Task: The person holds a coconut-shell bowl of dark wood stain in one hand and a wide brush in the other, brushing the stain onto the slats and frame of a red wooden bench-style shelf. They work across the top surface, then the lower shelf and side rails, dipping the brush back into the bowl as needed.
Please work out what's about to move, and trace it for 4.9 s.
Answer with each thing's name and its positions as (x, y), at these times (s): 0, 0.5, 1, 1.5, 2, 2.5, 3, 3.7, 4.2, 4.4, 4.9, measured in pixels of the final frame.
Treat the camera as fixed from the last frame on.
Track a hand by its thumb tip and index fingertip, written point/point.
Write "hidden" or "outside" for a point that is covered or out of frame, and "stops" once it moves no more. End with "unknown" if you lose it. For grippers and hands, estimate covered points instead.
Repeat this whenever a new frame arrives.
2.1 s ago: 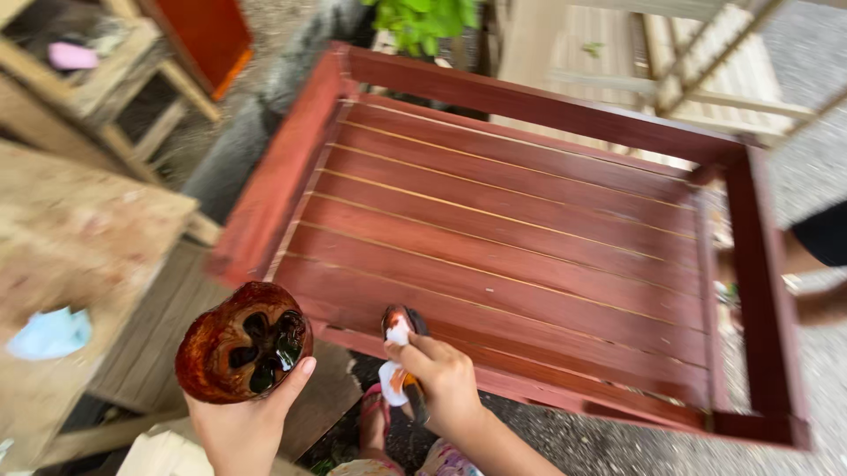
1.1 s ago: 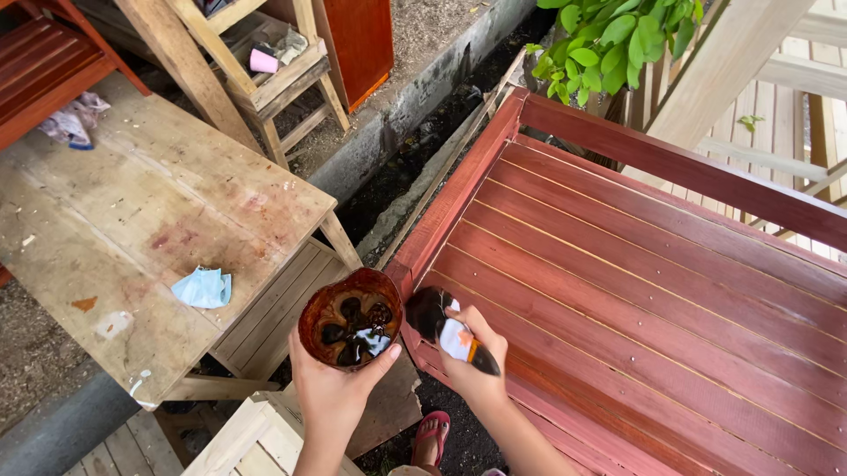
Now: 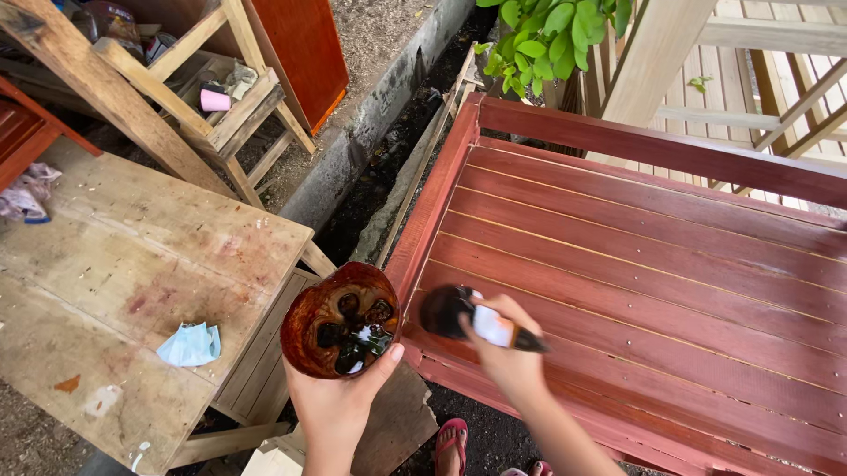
brown stain bowl: (341, 321) (444, 294) (623, 321) (681, 355) (722, 381) (725, 403) (653, 402) (657, 442) (689, 460) outside outside
wide paint brush: (482, 321) (565, 362) outside outside outside outside outside outside outside outside outside
left hand: (394, 346)/(334, 312) (492, 328)/(436, 283) (662, 372)/(609, 308) (711, 413)/(665, 336) (749, 444)/(707, 358) (749, 467)/(712, 374) (671, 467)/(646, 380) outside/(652, 421) outside/(688, 450) outside/(697, 464) outside
right hand: (464, 321)/(471, 312) (556, 370)/(565, 350) outside/(835, 464) outside outside outside outside outside outside outside outside

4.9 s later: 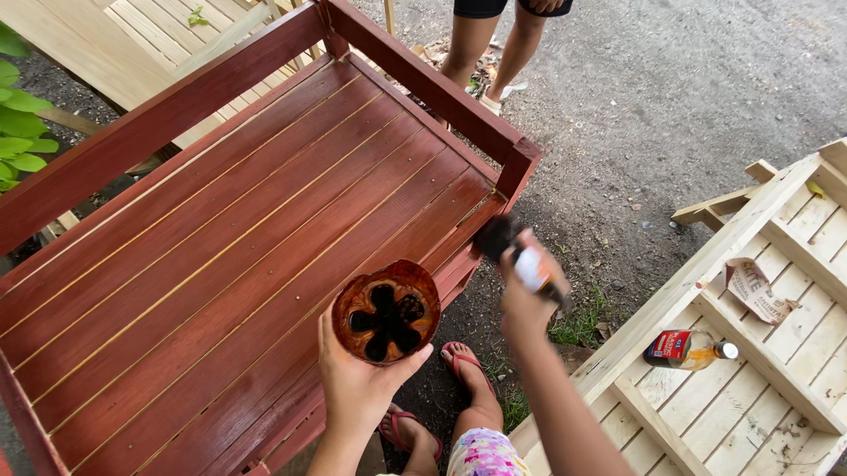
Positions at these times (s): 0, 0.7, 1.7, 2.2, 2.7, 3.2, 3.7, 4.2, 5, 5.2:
brown stain bowl: (386, 313) (390, 307) (389, 314) (388, 314) (396, 317) (386, 304) (382, 278) (375, 269) (241, 298) (228, 321)
wide paint brush: (521, 260) (512, 261) (526, 253) (536, 259) (552, 240) (607, 195) (554, 234) (559, 227) (520, 249) (493, 265)
left hand: (425, 345)/(357, 300) (429, 338)/(365, 291) (427, 347)/(361, 298) (426, 346)/(362, 296) (436, 350)/(371, 299) (425, 336)/(358, 285) (421, 311)/(357, 265) (413, 300)/(352, 251) (292, 323)/(225, 286) (283, 341)/(211, 313)
right hand: (510, 250)/(528, 233) (497, 259)/(511, 241) (511, 250)/(513, 239) (519, 252)/(528, 244) (541, 234)/(555, 226) (607, 189)/(625, 177) (557, 229)/(570, 223) (557, 217)/(571, 210) (515, 244)/(527, 235) (483, 258)/(494, 253)

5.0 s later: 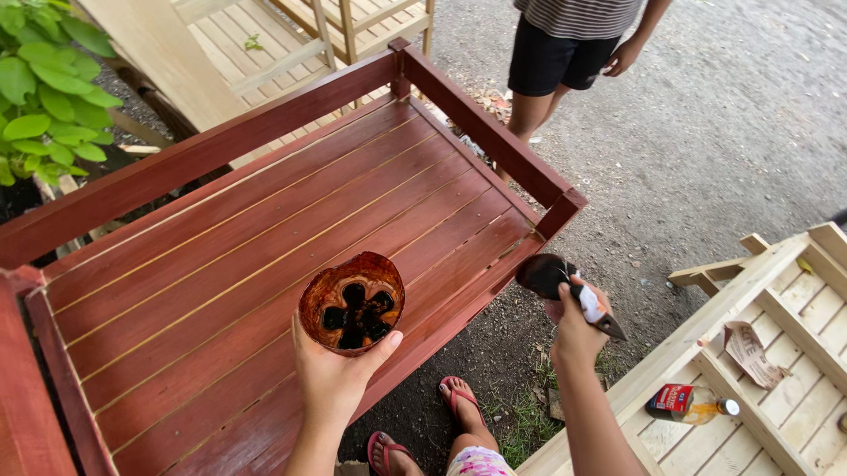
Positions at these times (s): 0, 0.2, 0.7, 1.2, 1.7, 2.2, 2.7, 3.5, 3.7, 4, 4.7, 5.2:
brown stain bowl: (352, 304) (336, 323) (308, 327) (286, 344) (311, 330) (320, 281) (339, 248) (321, 244) (315, 245) (314, 241) (358, 231) (383, 243)
wide paint brush: (569, 291) (543, 302) (504, 323) (395, 300) (379, 269) (373, 217) (374, 205) (338, 188) (334, 184) (378, 133) (418, 194) (414, 227)
left hand: (396, 331)/(337, 293) (382, 346)/(320, 314) (361, 347)/(296, 318) (341, 331)/(256, 346) (360, 314)/(289, 339) (361, 275)/(292, 285) (378, 249)/(303, 245) (360, 243)/(277, 247) (355, 244)/(274, 249) (352, 240)/(271, 246) (389, 236)/(307, 222) (408, 249)/(335, 224)
right hand: (565, 286)/(577, 279) (534, 295)/(544, 291) (487, 323)/(493, 310) (392, 314)/(386, 308) (384, 281)/(372, 274) (374, 229)/(363, 216) (371, 223)/(365, 203) (343, 208)/(328, 187) (335, 199)/(323, 183) (367, 134)/(372, 121) (409, 215)/(390, 192) (410, 240)/(385, 223)

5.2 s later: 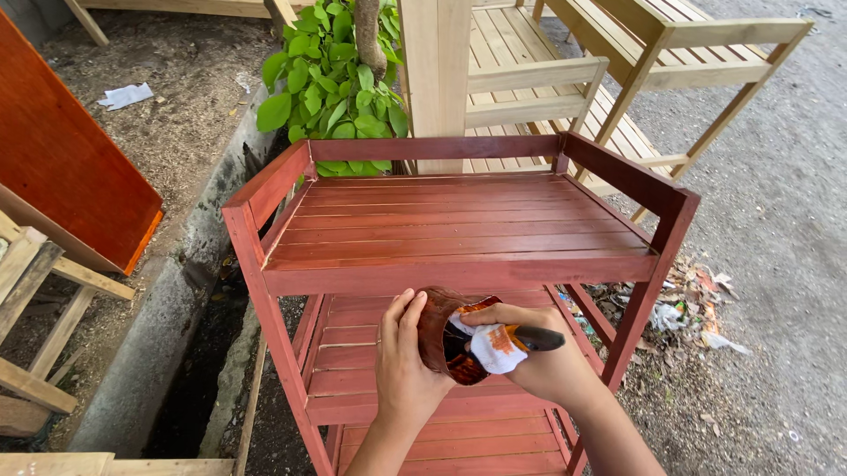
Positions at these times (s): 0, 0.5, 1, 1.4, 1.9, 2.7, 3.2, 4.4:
brown stain bowl: (454, 336) (440, 337) (434, 318) (433, 339) (421, 354) (375, 366) (392, 368) (437, 360)
wide paint brush: (492, 340) (519, 348) (524, 305) (514, 315) (614, 332) (495, 316) (593, 333) (585, 330)
left hand: (477, 356)/(419, 292) (459, 368)/(410, 306) (464, 340)/(418, 313) (463, 361)/(412, 333) (448, 378)/(397, 346) (404, 390)/(358, 360) (419, 391)/(372, 360) (464, 391)/(422, 344)
right hand: (481, 350)/(465, 318) (504, 352)/(511, 332) (518, 307)/(526, 284) (508, 324)/(511, 303) (604, 328)/(618, 311) (488, 316)/(490, 298) (581, 332)/(590, 314) (578, 327)/(585, 314)

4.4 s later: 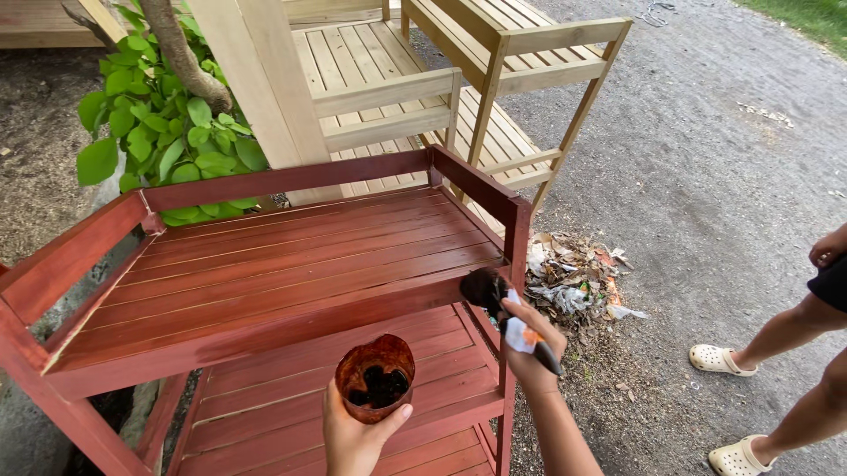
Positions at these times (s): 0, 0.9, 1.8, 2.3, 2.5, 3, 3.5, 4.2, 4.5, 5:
brown stain bowl: (375, 378) (340, 383) (222, 428) (327, 360) (345, 353) (271, 408) (263, 411) (354, 356) (363, 357) (350, 358)
wide paint brush: (510, 317) (477, 319) (255, 346) (467, 286) (498, 277) (325, 317) (315, 320) (428, 337) (392, 354) (416, 329)
left hand: (406, 404)/(357, 365) (375, 402)/(323, 372) (269, 434)/(206, 417) (361, 376)/(303, 358) (379, 367)/(319, 347) (314, 415)/(250, 407) (309, 418)/(234, 413) (384, 377)/(311, 330) (393, 376)/(316, 327) (377, 384)/(309, 339)
right hand: (503, 317)/(507, 302) (469, 321)/(472, 299) (253, 365)/(234, 343) (461, 289)/(459, 272) (489, 283)/(493, 265) (319, 325)/(311, 309) (312, 333)/(299, 311) (421, 352)/(403, 321) (396, 369)/(363, 348) (405, 344)/(391, 317)

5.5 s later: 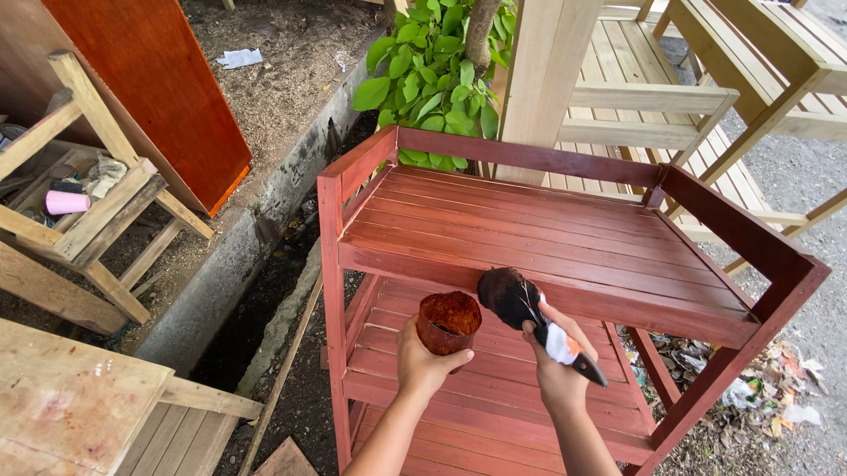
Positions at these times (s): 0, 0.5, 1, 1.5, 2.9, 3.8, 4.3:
brown stain bowl: (449, 324) (394, 360) (434, 350) (478, 364) (367, 341) (379, 330) (361, 332)
wide paint brush: (539, 324) (410, 310) (515, 334) (640, 363) (462, 297) (485, 302) (406, 312)
left hand: (470, 354)/(432, 314) (424, 387)/(373, 346) (455, 381)/(410, 336) (493, 401)/(453, 344) (394, 363)/(337, 336) (404, 355)/(351, 316) (389, 352)/(342, 321)
right hand: (526, 325)/(540, 304) (406, 324)/(400, 298) (507, 340)/(510, 321) (624, 370)/(639, 347) (456, 303)/(459, 282) (474, 297)/(482, 280) (402, 325)/(394, 295)

